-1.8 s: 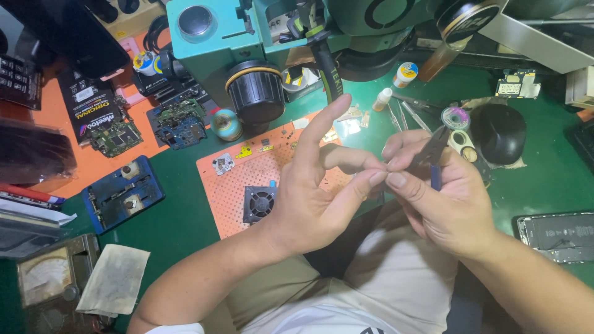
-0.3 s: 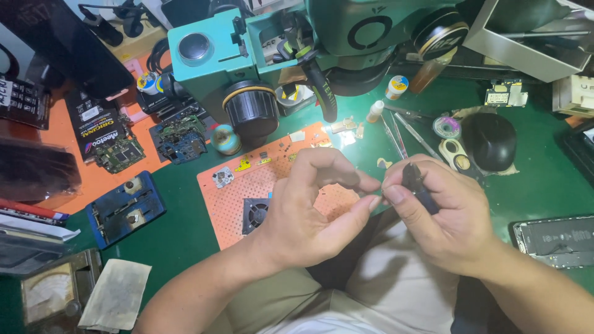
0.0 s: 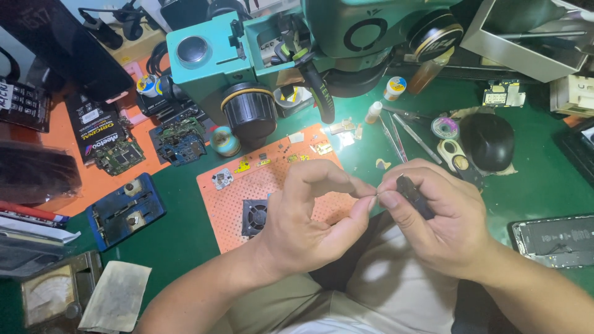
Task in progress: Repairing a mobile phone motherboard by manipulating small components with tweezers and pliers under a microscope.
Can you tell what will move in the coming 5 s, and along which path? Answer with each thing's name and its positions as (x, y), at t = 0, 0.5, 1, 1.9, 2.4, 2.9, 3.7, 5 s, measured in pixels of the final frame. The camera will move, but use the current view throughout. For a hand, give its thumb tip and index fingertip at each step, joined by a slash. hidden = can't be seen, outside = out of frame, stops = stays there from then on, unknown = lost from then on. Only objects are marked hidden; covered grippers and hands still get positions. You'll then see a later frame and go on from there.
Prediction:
blue-handled cutting pliers: (415, 197) outside outside (376, 181) (374, 180) (373, 181) (370, 180) (342, 193)
metal tweezers: (394, 138) (394, 138) (434, 133) (270, 196) (275, 198) (272, 197) (268, 197) (263, 198)
left hand: (368, 201)/(342, 178) (410, 183)/(422, 176) (448, 169)/(435, 174) (298, 198)/(273, 191) (302, 199)/(279, 193) (300, 198)/(276, 193) (296, 195)/(270, 193) (290, 193)/(262, 195)
right hand: (387, 194)/(386, 194) (571, 129)/(565, 127) outside (354, 182)/(351, 190) (352, 184)/(351, 189) (352, 185)/(351, 187) (354, 184)/(346, 181) (346, 197)/(333, 206)

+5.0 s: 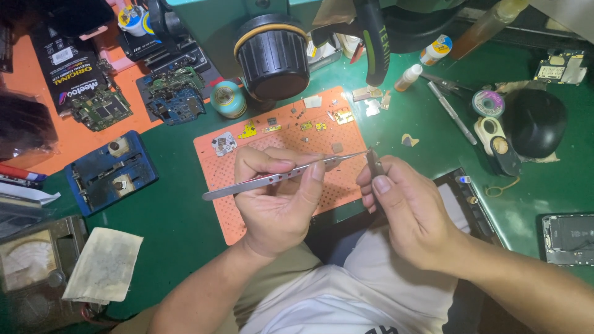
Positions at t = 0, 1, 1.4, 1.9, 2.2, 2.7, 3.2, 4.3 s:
blue-handled cutting pliers: (377, 173) (377, 170) (379, 172) (456, 137) (440, 152) (409, 180) (407, 182) (413, 185)
left hand: (319, 171)/(284, 171) (319, 173)/(284, 172) (318, 174)/(284, 172) (319, 172)/(288, 168) (325, 173)/(295, 170) (326, 172)/(297, 165) stops
right hand: (384, 179)/(363, 186) (386, 179)/(366, 190) (386, 181)/(373, 193) (450, 147)/(459, 135) (442, 153)/(429, 107) (413, 191)/(395, 185) (412, 191)/(402, 193) (411, 193)/(404, 191)

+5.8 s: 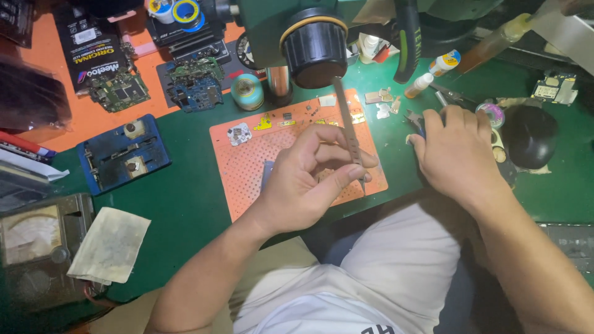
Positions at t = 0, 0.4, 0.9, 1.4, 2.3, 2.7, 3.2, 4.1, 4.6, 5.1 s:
blue-handled cutting pliers: (420, 125) (419, 128) (433, 132) stops
metal tweezers: (350, 133) (386, 146) (409, 175) (389, 175) (385, 175) (385, 175) (388, 175) (391, 173) (396, 175) (393, 177)
small black cooling fan: (268, 174) (268, 174) (268, 174) (268, 174) (268, 174) (268, 174) (268, 174) (281, 186) (150, 142) (197, 125)
left hand: (355, 169)/(347, 147) (359, 179)/(371, 162) (361, 193)/(356, 167) (333, 196)/(307, 182) (331, 195)/(315, 185) (332, 195)/(307, 178) (338, 203)/(306, 180) (257, 202)/(283, 165) (156, 158)/(154, 119) (198, 136)/(192, 110)
right hand: (413, 139)/(431, 123) (414, 151)/(419, 112) (383, 180)/(380, 176) (384, 175)/(378, 176) (380, 176)/(375, 175) (381, 175)/(376, 177) (383, 174)/(378, 176) (385, 172)/(382, 174) (386, 173)/(383, 175) (379, 176)/(380, 174)

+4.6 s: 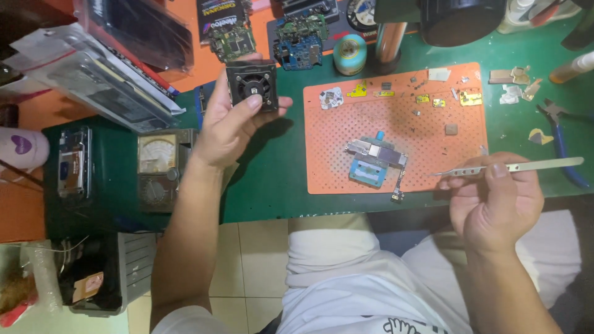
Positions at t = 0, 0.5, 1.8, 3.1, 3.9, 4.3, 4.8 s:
metal tweezers: (506, 168) (502, 170) (474, 163) (563, 165) (477, 157) (452, 140) (472, 150)
small black cooling fan: (252, 88) (293, 81) (289, 75) stops
left hand: (257, 102)/(261, 66) (293, 90)/(293, 63) (356, 186)/(371, 108) (356, 178)/(365, 110) (347, 172)/(369, 102) (349, 173)/(366, 105) (364, 173)/(371, 100)
right hand: (493, 163)/(487, 166) (482, 165)/(483, 164) (466, 161)/(473, 157) (559, 161)/(566, 158) (460, 154)/(472, 148) (428, 132)/(430, 144) (455, 147)/(469, 145)

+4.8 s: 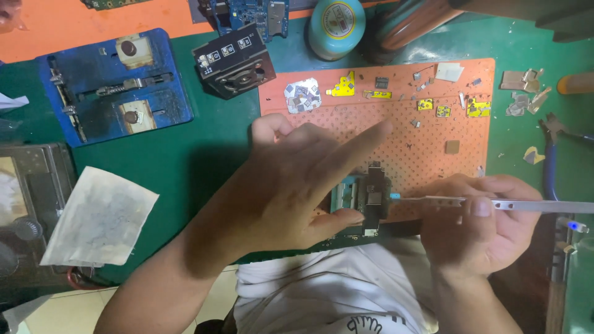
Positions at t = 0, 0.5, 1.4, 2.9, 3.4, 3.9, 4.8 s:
metal tweezers: (499, 204) (508, 209) (512, 210) (481, 208) (479, 208) (492, 216) (541, 209)
phone motherboard in small teal holder: (364, 197) (377, 193) (379, 189) (365, 196) stops
left hand: (357, 220)/(386, 136) (368, 182)/(431, 178) (379, 172)/(439, 176) (339, 217)/(377, 143) (341, 218)/(377, 143) (343, 224)/(378, 140) (341, 219)/(377, 143)
right hand: (482, 201)/(489, 190) (490, 205)/(484, 192) (487, 204)/(483, 198) (450, 199)/(450, 188) (450, 198)/(459, 189) (507, 204)/(483, 209) (552, 210)/(553, 200)

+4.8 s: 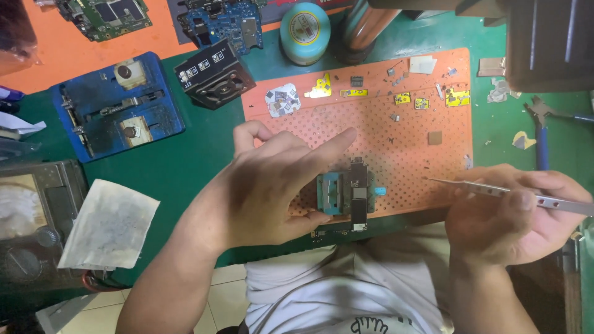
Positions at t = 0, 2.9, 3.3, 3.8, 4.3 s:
metal tweezers: (520, 196) (556, 206) (515, 214) (481, 209) (516, 224)
phone motherboard in small teal holder: (349, 193) (361, 202) stops
teal hot air gun: hidden outside hidden (347, 276) (265, 273)
left hand: (324, 217)/(348, 142) outside/(69, 330) unknown
right hand: (527, 196)/(534, 186) (536, 198)/(536, 179) (511, 204)/(521, 192) (440, 186)/(420, 227) (515, 220)/(527, 209)

